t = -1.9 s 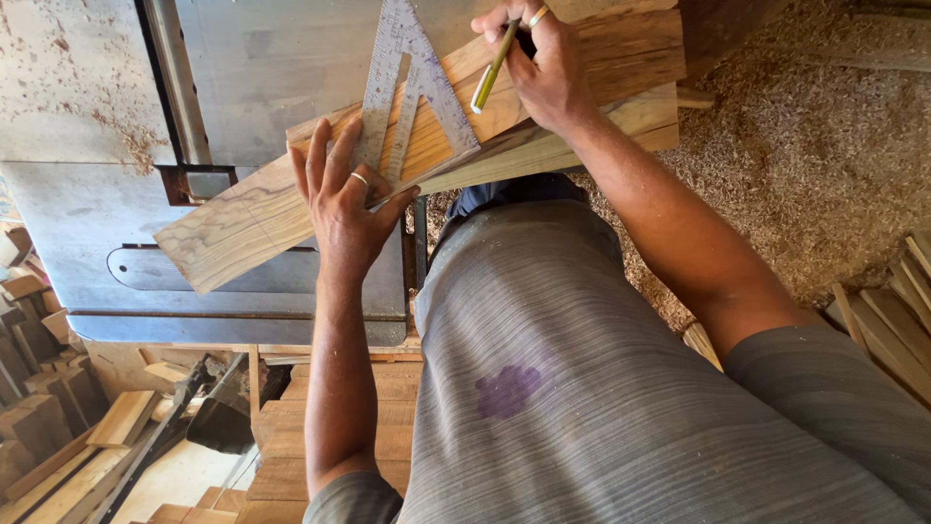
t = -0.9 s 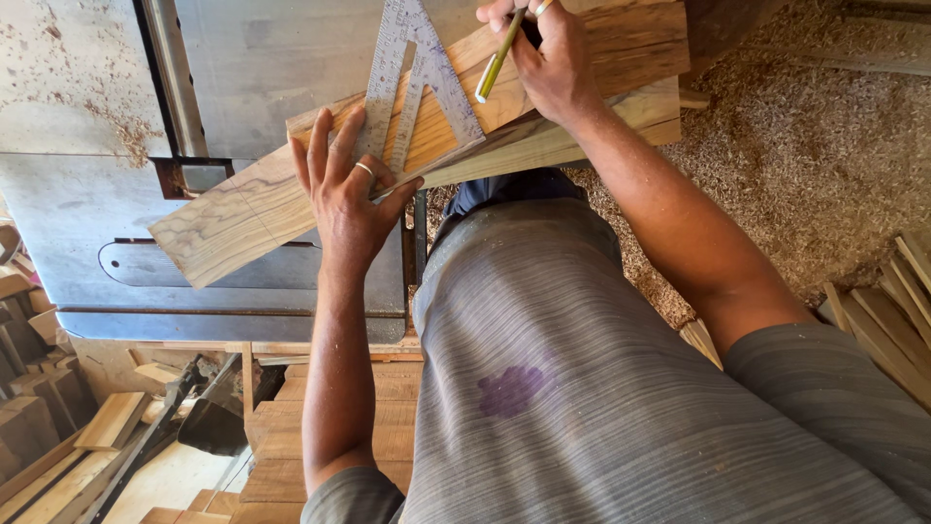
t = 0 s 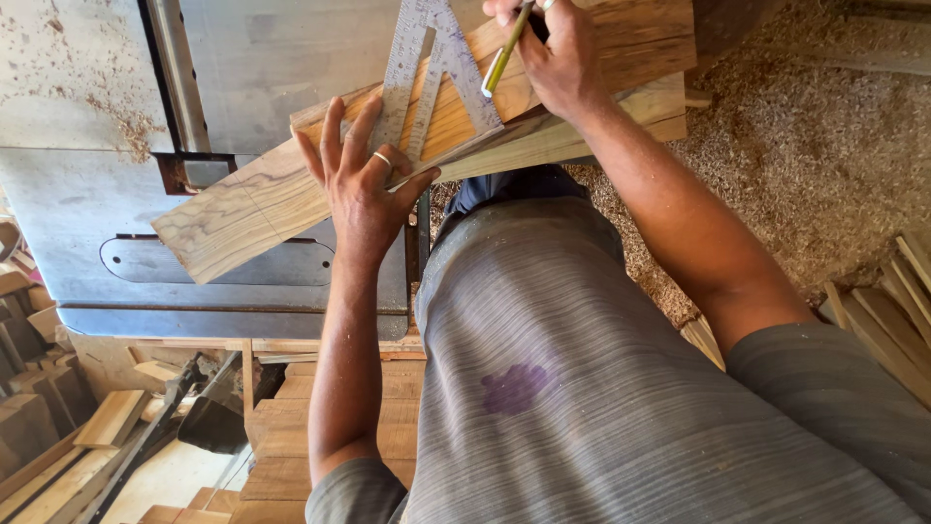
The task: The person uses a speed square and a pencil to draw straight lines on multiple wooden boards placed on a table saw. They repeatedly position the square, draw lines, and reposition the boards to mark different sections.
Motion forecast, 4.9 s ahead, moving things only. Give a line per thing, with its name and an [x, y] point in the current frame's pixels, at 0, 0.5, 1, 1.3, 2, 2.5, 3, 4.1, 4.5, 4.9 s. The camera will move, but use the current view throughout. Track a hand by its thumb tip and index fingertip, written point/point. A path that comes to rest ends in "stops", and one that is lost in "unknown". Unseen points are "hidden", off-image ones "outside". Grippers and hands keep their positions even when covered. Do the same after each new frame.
metal speed square: [433, 76] [432, 76] [432, 77] [434, 79] [432, 78] [437, 75] [484, 52] stops
yellow and white pencil: [506, 51] [506, 50] [580, 46] [532, 64] [543, 54] [628, 119] [605, 62] [605, 37] [600, 33] [640, 99]
left hand: [436, 174]/[402, 179] [434, 173]/[402, 178] [430, 176]/[402, 143] [432, 176]/[404, 143] [434, 174]/[405, 146] [436, 174]/[408, 146] [480, 146]/[448, 115] stops
right hand: [504, 8]/[507, 16] [506, 7]/[506, 14] [554, 32]/[529, 35] [502, 55]/[494, 42] [509, 45]/[501, 37] [580, 109]/[561, 116] [556, 66]/[558, 51] [586, 21]/[564, 12] [575, 14]/[556, 13] [604, 81]/[588, 80]

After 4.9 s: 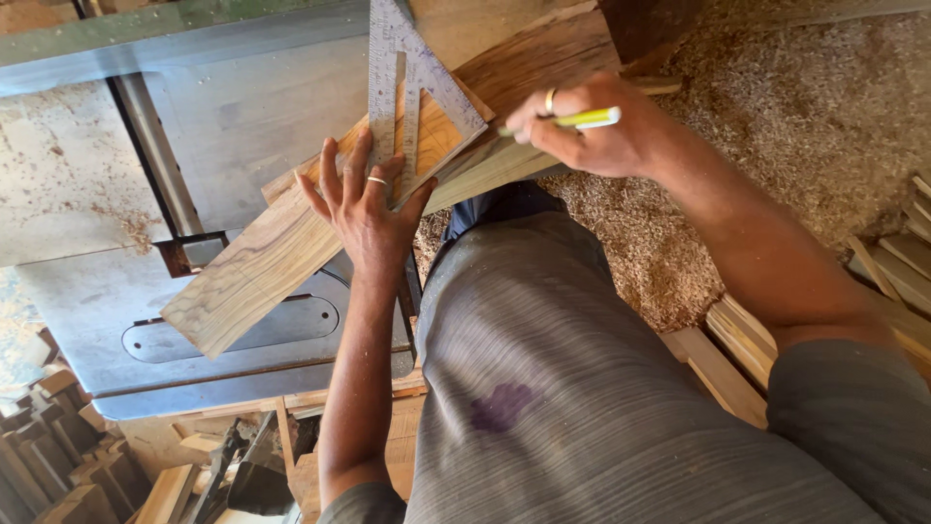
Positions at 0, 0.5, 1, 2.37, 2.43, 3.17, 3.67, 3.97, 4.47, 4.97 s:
metal speed square: [415, 99] [416, 100] [417, 103] [297, 224] [302, 226] [244, 322] [237, 283] [258, 236] [265, 223] [191, 262]
yellow and white pencil: [563, 122] [499, 65] [550, 93] [402, 148] [390, 149] [164, 192] outside outside [637, 27] outside
pale wooden board: [317, 213] [317, 213] [317, 213] [336, 196] [336, 196] [161, 182] hidden hidden hidden hidden
dark brown wooden board: [524, 76] [524, 76] [524, 76] [524, 76] [524, 76] [524, 76] [524, 76] [456, 117] [435, 139] [398, 151]
left hand: [433, 187]/[400, 168] [432, 188]/[399, 168] [433, 184]/[399, 167] [287, 306]/[308, 291] [300, 307]/[321, 294] [287, 380]/[302, 360] [276, 356]/[287, 328] [283, 308]/[300, 291] [280, 286]/[296, 273] [215, 318]/[243, 296]
right hand: [522, 113]/[512, 113] [473, 57]/[460, 56] [515, 90]/[498, 86] [415, 204]/[385, 154] [408, 206]/[368, 154] [147, 214]/[139, 184] [410, 5]/outside outside [592, 39]/[614, 23] outside

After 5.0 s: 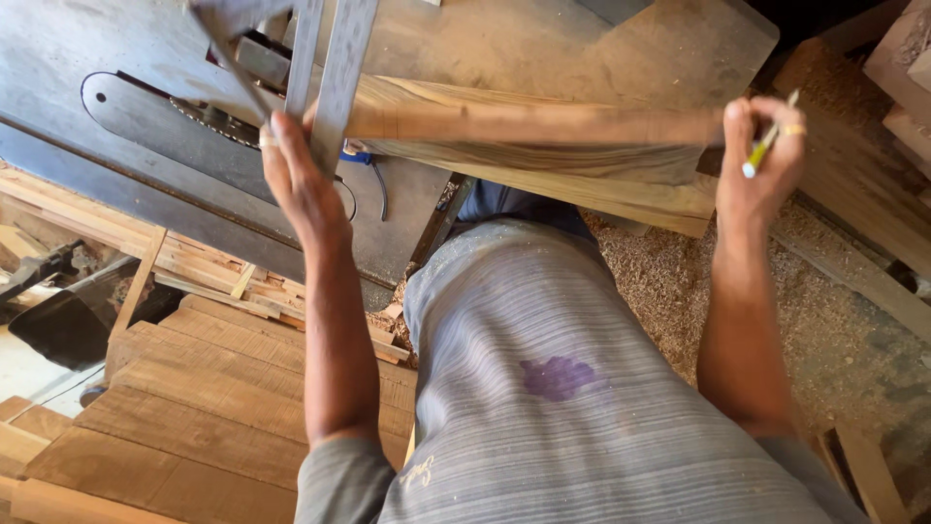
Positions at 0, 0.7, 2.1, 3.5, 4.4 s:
metal speed square: [298, 51] [293, 50] [470, 120] stops
yellow and white pencil: [770, 135] [765, 145] [664, 204] [527, 150] [443, 121]
dark brown wooden board: [524, 122] [514, 116] [522, 138] [484, 163] [479, 175]
left hand: [276, 120]/[307, 123] [274, 105]/[309, 96] [495, 195]/[512, 211] [484, 189]/[510, 211] [485, 187]/[492, 194]
right hand: [738, 113]/[750, 112] [726, 120]/[744, 119] [604, 225]/[645, 198] [498, 165]/[511, 156] [418, 139]/[423, 135]

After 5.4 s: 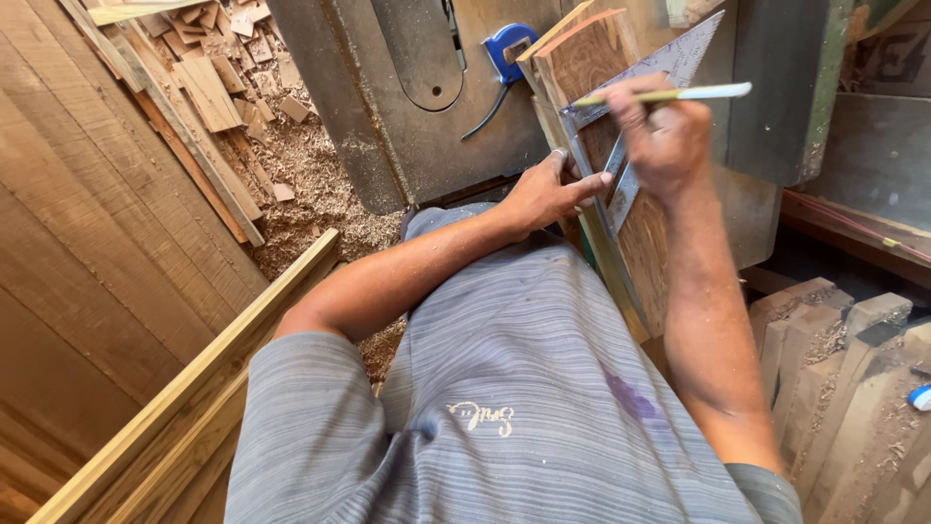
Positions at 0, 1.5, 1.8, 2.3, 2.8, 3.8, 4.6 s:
metal speed square: [623, 119] [631, 126] [697, 147] [689, 186] [677, 184] [684, 191] [685, 193]
yellow and white pencil: [662, 96] [753, 289] [723, 329] [733, 292] [714, 288] [716, 283] [732, 266]
dark brown wooden board: [636, 175] [625, 187] [624, 185] [643, 175] [635, 164] [640, 159] [659, 167]
left hand: [608, 179]/[577, 184] [611, 183]/[592, 167] [638, 207]/[651, 188] [621, 209]/[637, 176] [616, 198]/[625, 175] [625, 206]/[627, 180] [621, 206]/[629, 183]
right hand: [617, 92]/[611, 94] [749, 263]/[763, 254] [716, 306]/[729, 306] [729, 269]/[731, 272] [719, 260]/[720, 264] [721, 257]/[724, 258] [741, 250]/[740, 240]

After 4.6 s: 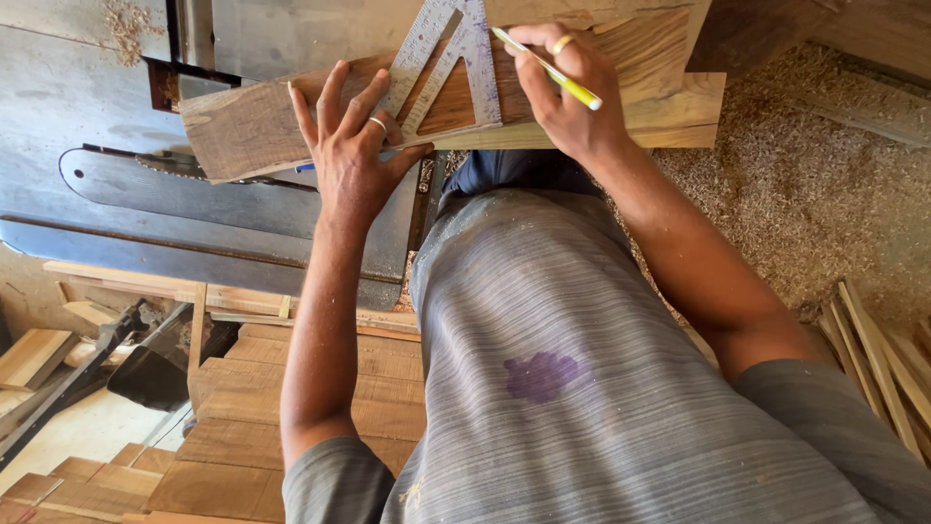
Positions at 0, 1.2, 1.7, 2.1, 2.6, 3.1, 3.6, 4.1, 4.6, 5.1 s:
metal speed square: [454, 70] [470, 61] [499, 52] [499, 52] [500, 50] [500, 52] [352, 36] [155, 271] [119, 274] [76, 164]
yellow and white pencil: [547, 68] [632, 74] [626, 75] [617, 74] [605, 124] [597, 67] [622, 23] [291, 137] [285, 30] outside
dark brown wooden board: [400, 99] [397, 94] [395, 94] [390, 92] [390, 92] [390, 92] [390, 92] [416, 115] [270, 1] outside
left hand: [427, 151]/[392, 145] [441, 140]/[406, 136] [470, 133]/[437, 129] [471, 132]/[439, 129] [469, 135]/[438, 127] [470, 132]/[437, 126] [328, 120]/[314, 139] [223, 326]/[211, 313] [203, 319]/[187, 314] [173, 248]/[138, 237]
right hand: [527, 52]/[520, 44] [607, 54]/[595, 52] [603, 58]/[591, 52] [596, 50]/[585, 46] [579, 94]/[576, 100] [571, 50]/[566, 49] [584, 10]/[581, 7] [311, 187]/[284, 145] [260, 151]/outside outside

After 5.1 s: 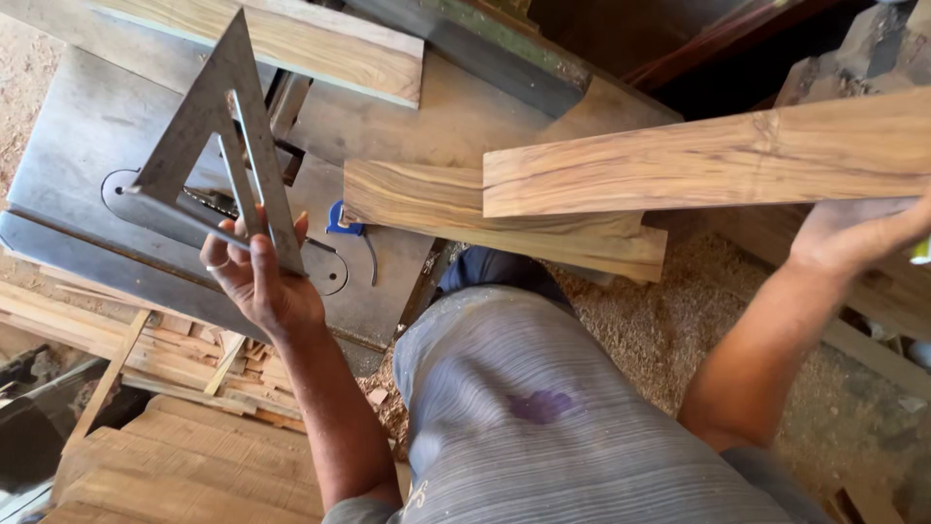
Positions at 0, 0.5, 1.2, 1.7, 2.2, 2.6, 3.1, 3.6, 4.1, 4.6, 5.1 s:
metal speed square: [221, 157] [276, 145] [285, 188] [298, 191] [310, 191] [324, 196] [488, 188] [547, 180] [559, 182] [562, 174] [566, 180]
yellow and white pencil: [921, 250] [715, 228] [512, 189] [604, 177] [490, 179] [521, 185] [619, 177] [674, 180] [658, 176] [665, 191] [658, 219]
dark brown wooden board: [727, 157] [467, 190] [467, 190] [467, 190] [467, 190] [467, 190] [467, 190] [513, 194] stops
left hand: [257, 240]/[229, 226] [297, 220]/[275, 209] [313, 234]/[290, 228] [320, 230]/[299, 221] [328, 232]/[310, 222] [339, 230]/[324, 222] [458, 247]/[456, 235] [517, 229]/[501, 217] [532, 227]/[515, 219] [532, 232]/[514, 214] [532, 239]/[516, 218]
right hand: [920, 189]/outside [692, 208]/[703, 195] [479, 183]/[478, 185] [557, 175]/[555, 175] [459, 184]/[458, 188] [489, 176]/[487, 176] [598, 158]/[590, 153] [645, 158]/[622, 157] [640, 161]/[613, 158] [653, 160]/[625, 153] [644, 187]/[647, 178]

